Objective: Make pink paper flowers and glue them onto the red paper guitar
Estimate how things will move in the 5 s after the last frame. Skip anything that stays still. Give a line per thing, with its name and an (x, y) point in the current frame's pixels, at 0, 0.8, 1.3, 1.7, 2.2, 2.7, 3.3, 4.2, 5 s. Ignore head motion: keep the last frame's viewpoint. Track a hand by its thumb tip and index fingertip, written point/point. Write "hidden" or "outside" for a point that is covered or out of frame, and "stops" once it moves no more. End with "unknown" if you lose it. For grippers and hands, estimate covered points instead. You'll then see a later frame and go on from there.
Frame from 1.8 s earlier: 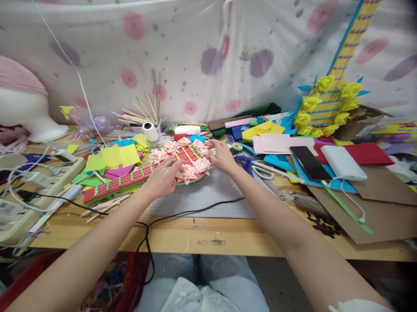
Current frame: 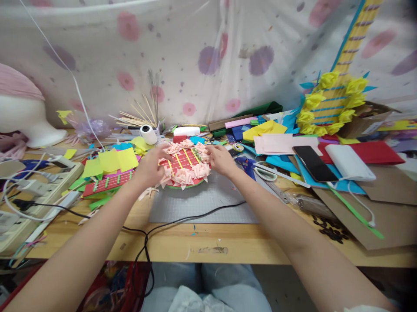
left hand: (159, 167)/(169, 146) (153, 158)/(160, 146) (153, 159)/(159, 146) (155, 158)/(160, 146) (156, 156)/(160, 145) (156, 156)/(161, 147) (165, 149)/(172, 137) (166, 151)/(173, 138) (169, 149)/(173, 140)
right hand: (211, 157)/(204, 149) (211, 150)/(204, 141) (201, 145)/(196, 136) (196, 145)/(194, 139) (195, 146)/(193, 140) (197, 146)/(194, 140) (198, 141)/(192, 134) (184, 142)/(179, 138) (186, 143)/(181, 137)

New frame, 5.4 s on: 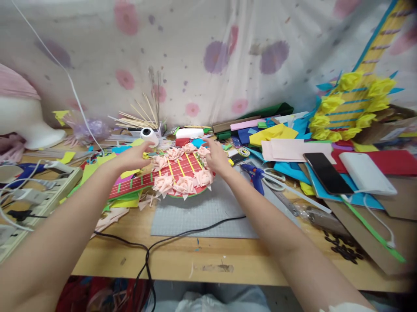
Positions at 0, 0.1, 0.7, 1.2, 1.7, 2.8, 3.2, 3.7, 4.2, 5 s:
red paper guitar with pink flowers: (177, 169) (177, 170) (178, 171) (178, 167) (179, 166) (195, 125) (191, 109) (177, 111) (178, 121) (182, 118)
left hand: (150, 163)/(154, 145) (149, 176)/(149, 157) (140, 169)/(147, 154) (148, 144)/(164, 133) (153, 140)/(168, 132) (141, 155)/(136, 149) (163, 171)/(163, 165) (167, 171)/(167, 163) (171, 173)/(170, 163) (173, 175)/(174, 166)
right hand: (209, 154)/(202, 140) (212, 156)/(206, 144) (218, 160)/(218, 156) (221, 147)/(213, 154) (212, 157)/(210, 154) (218, 151)/(218, 148) (211, 131)/(211, 129) (201, 130)/(199, 127) (206, 136)/(206, 135) (213, 170)/(210, 171)

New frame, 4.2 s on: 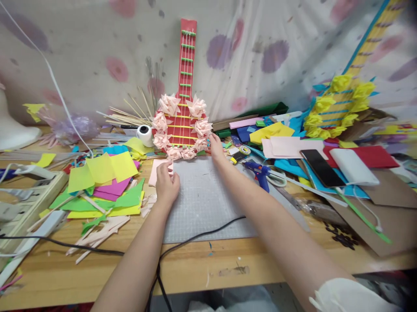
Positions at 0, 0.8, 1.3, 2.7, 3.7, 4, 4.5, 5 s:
brown cardboard sheet with curved cutout: (390, 188) (390, 188) (390, 188) outside outside (212, 136) (184, 199) (185, 190)
left hand: (174, 174)/(173, 163) (176, 176)/(177, 166) (180, 174)/(180, 166) (352, 191)/(384, 190) (278, 150)/(272, 134) (173, 144)/(170, 133) (161, 202)/(158, 193) (162, 197)/(157, 181)
right hand: (208, 134)/(207, 133) (218, 168)/(215, 170) (213, 177)/(208, 179) (398, 196)/(391, 188) outside (288, 114)/(276, 114) (228, 211)/(228, 211) (228, 198)/(223, 199)

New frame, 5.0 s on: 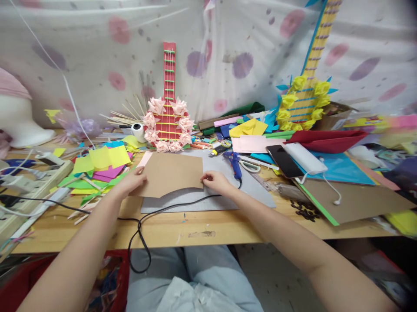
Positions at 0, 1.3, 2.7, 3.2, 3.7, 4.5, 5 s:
brown cardboard sheet with curved cutout: (168, 174) (166, 183) hidden (176, 181) (176, 181) (180, 193) (182, 199)
blue hot glue gun: (233, 162) (242, 159) (236, 163) stops
metal ruler: (261, 181) hidden hidden hidden (258, 199) (201, 159) (204, 160)
left hand: (147, 178)/(146, 167) (155, 157)/(161, 156) unknown
right hand: (205, 181)/(201, 182) (236, 162)/(235, 162) (257, 180)/(255, 173) (261, 168)/(267, 169) (283, 200)/(278, 201) (206, 172)/(208, 175) (208, 173)/(209, 176)

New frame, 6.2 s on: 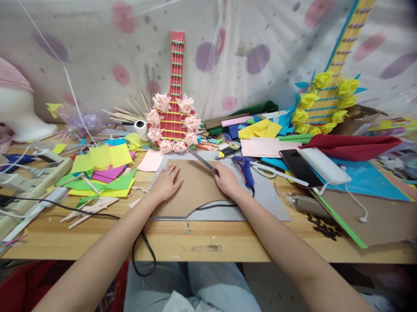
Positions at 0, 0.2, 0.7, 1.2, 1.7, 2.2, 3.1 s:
metal ruler: (203, 161) (202, 161) (212, 150) (213, 146) (207, 159) (207, 162) (199, 201)
right hand: (215, 172)/(213, 172) (215, 173)/(212, 171) (220, 167)/(218, 164) (219, 158)/(217, 153) (223, 176)/(218, 170) (222, 177)/(216, 170) (233, 215)/(226, 217)

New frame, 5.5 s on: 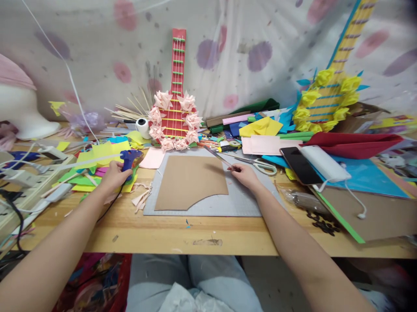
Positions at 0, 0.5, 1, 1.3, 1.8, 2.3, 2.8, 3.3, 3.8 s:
metal ruler: (219, 157) (227, 151) (226, 155) (216, 157) (217, 151) (216, 154) (213, 157) stops
left hand: (132, 171)/(123, 167) (144, 175)/(142, 170) (197, 175)/(193, 163) unknown
right hand: (233, 172)/(228, 172) (234, 166)/(230, 163) (231, 163)/(228, 159) (224, 166)/(226, 160) (226, 163)/(226, 159) (222, 164)/(225, 158) (221, 166)/(224, 157) stops

